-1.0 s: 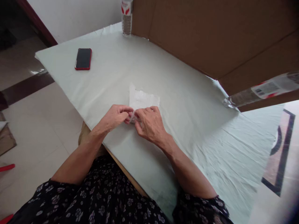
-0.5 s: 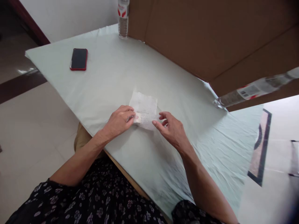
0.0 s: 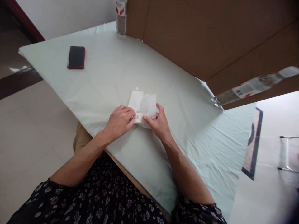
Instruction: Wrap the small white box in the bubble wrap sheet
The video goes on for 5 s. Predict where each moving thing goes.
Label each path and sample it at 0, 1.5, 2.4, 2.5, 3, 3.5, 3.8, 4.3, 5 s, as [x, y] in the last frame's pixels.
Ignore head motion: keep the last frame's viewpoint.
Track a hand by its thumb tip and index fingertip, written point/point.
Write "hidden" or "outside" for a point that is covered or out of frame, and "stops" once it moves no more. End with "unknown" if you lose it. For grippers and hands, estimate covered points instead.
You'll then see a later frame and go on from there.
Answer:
bubble wrap sheet: [143, 108] [137, 107] [137, 117] [137, 119] [135, 122] [136, 118] stops
small white box: [138, 117] hidden [136, 120] [136, 121] [135, 124] [136, 122] stops
left hand: [133, 116]/[135, 117] [133, 117]/[134, 118] [133, 117]/[129, 103] [133, 118]/[132, 107] [127, 125]/[134, 116] [137, 118]/[134, 115] [139, 119]/[139, 109] [138, 118]/[138, 108] [136, 117]/[134, 105]
right hand: [143, 116]/[155, 104] [145, 107]/[148, 101] [138, 113]/[134, 115] [139, 116]/[133, 117] [139, 124]/[133, 116] [140, 113]/[139, 119] [141, 114]/[139, 115] [139, 117]/[138, 116] [139, 101]/[138, 100]

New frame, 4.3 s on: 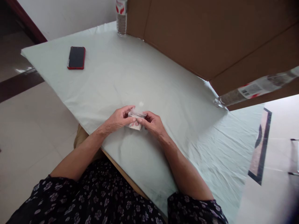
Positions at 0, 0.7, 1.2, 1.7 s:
left hand: [136, 119]/[137, 108] [134, 118]/[134, 105] [135, 116]/[134, 104] [132, 112]/[135, 106]
right hand: [137, 118]/[138, 117] [138, 102]/[137, 101] [135, 106]/[136, 105] [136, 119]/[132, 120]

